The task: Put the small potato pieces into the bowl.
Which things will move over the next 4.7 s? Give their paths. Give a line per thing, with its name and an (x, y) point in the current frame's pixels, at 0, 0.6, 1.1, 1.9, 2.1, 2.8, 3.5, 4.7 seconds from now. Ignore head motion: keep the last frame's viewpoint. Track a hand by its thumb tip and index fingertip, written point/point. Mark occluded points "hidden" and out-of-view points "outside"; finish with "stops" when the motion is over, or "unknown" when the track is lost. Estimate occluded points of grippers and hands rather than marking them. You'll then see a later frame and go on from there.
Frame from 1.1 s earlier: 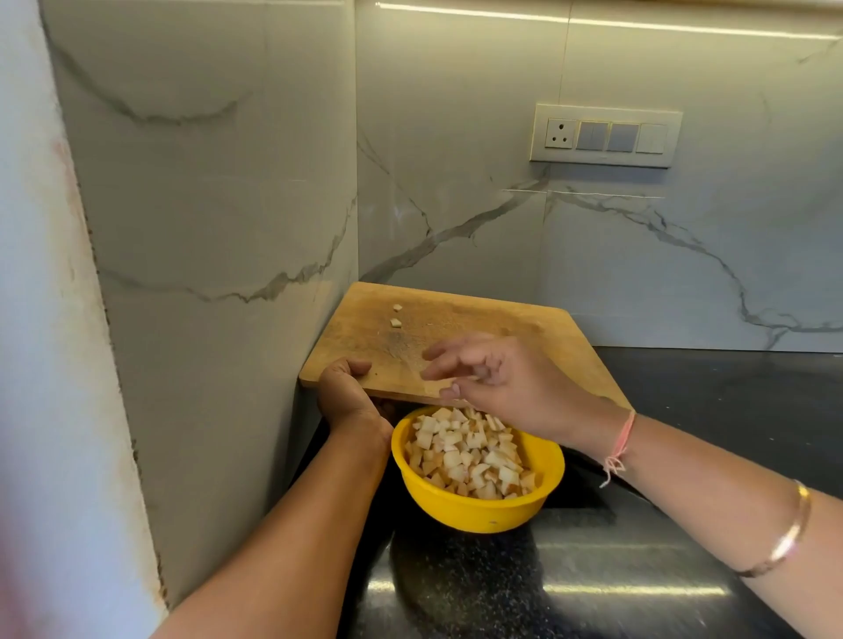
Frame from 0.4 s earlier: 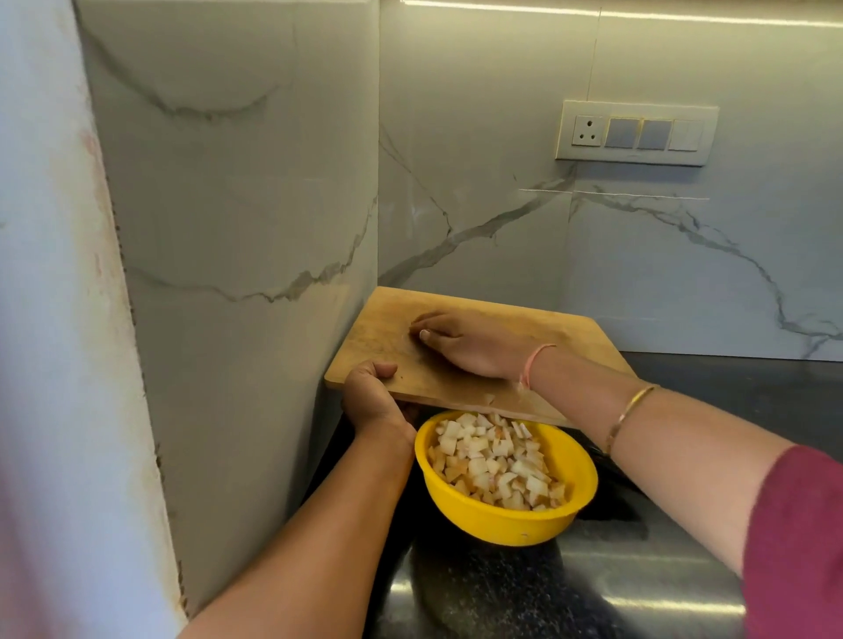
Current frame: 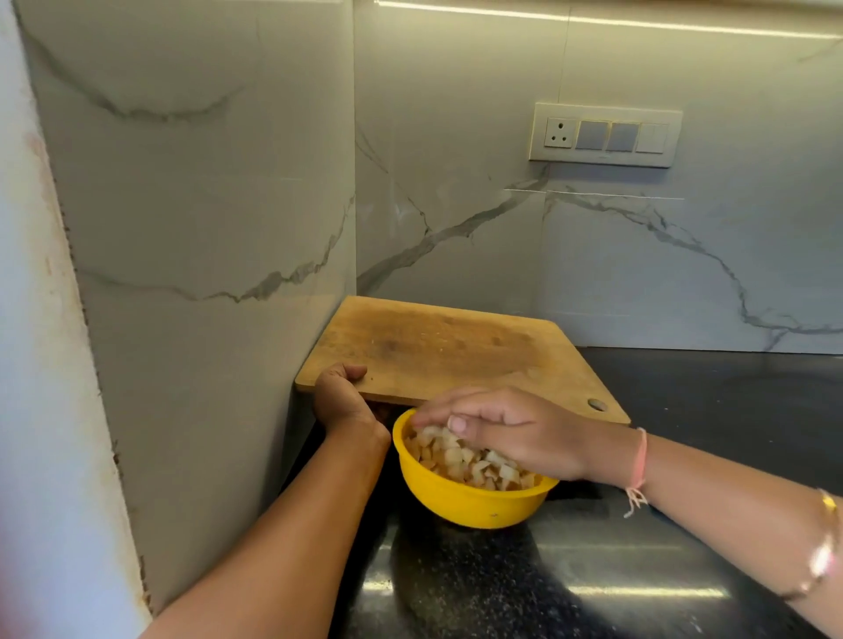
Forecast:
wooden cutting board: (454, 358) (437, 357) (450, 371) (442, 388) (453, 390) (466, 399) stops
yellow plastic bowl: (474, 472) (474, 472) (474, 472) (474, 472) (474, 472) (474, 472) (474, 472) (460, 357)
blue-handled knife: hidden (798, 537) (798, 537) (798, 537) (798, 537) (798, 537) (724, 497) (731, 488)
left hand: (371, 368)/(367, 358) (374, 363)/(371, 355) (387, 359)/(391, 362) (355, 372)/(365, 374) (368, 358)/(366, 368) (386, 353)/(372, 356) (372, 367)/(369, 357) (367, 369)/(364, 371)
right hand: (443, 419)/(411, 420) (467, 400)/(434, 399) (475, 399)/(437, 405) (490, 393)/(485, 388) (524, 384)/(515, 381) (575, 439)/(574, 430) (664, 436)/(673, 434) (495, 360)/(496, 360)

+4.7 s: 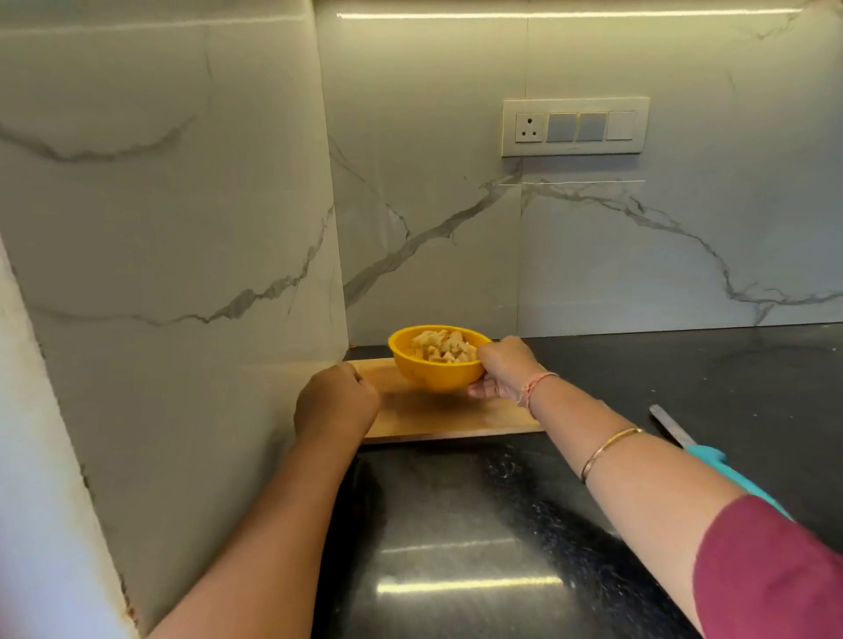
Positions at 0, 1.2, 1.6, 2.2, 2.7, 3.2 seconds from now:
wooden cutting board: (441, 402) (455, 448) (469, 486) stops
yellow plastic bowl: (440, 357) (447, 434) stops
blue-handled knife: (711, 458) (711, 458) (711, 458) (696, 456) (677, 477) (702, 490)
left hand: (352, 376)/(350, 378) (328, 479)/(327, 483) (304, 508)/(314, 539) (338, 469)/(321, 483) (336, 469)/(315, 487) (331, 482)/(316, 488)
right hand: (478, 357)/(481, 356) (566, 461)/(544, 455) (573, 482)/(593, 505) (687, 470)/(715, 480) (684, 474)/(682, 461) (587, 502)/(571, 498)

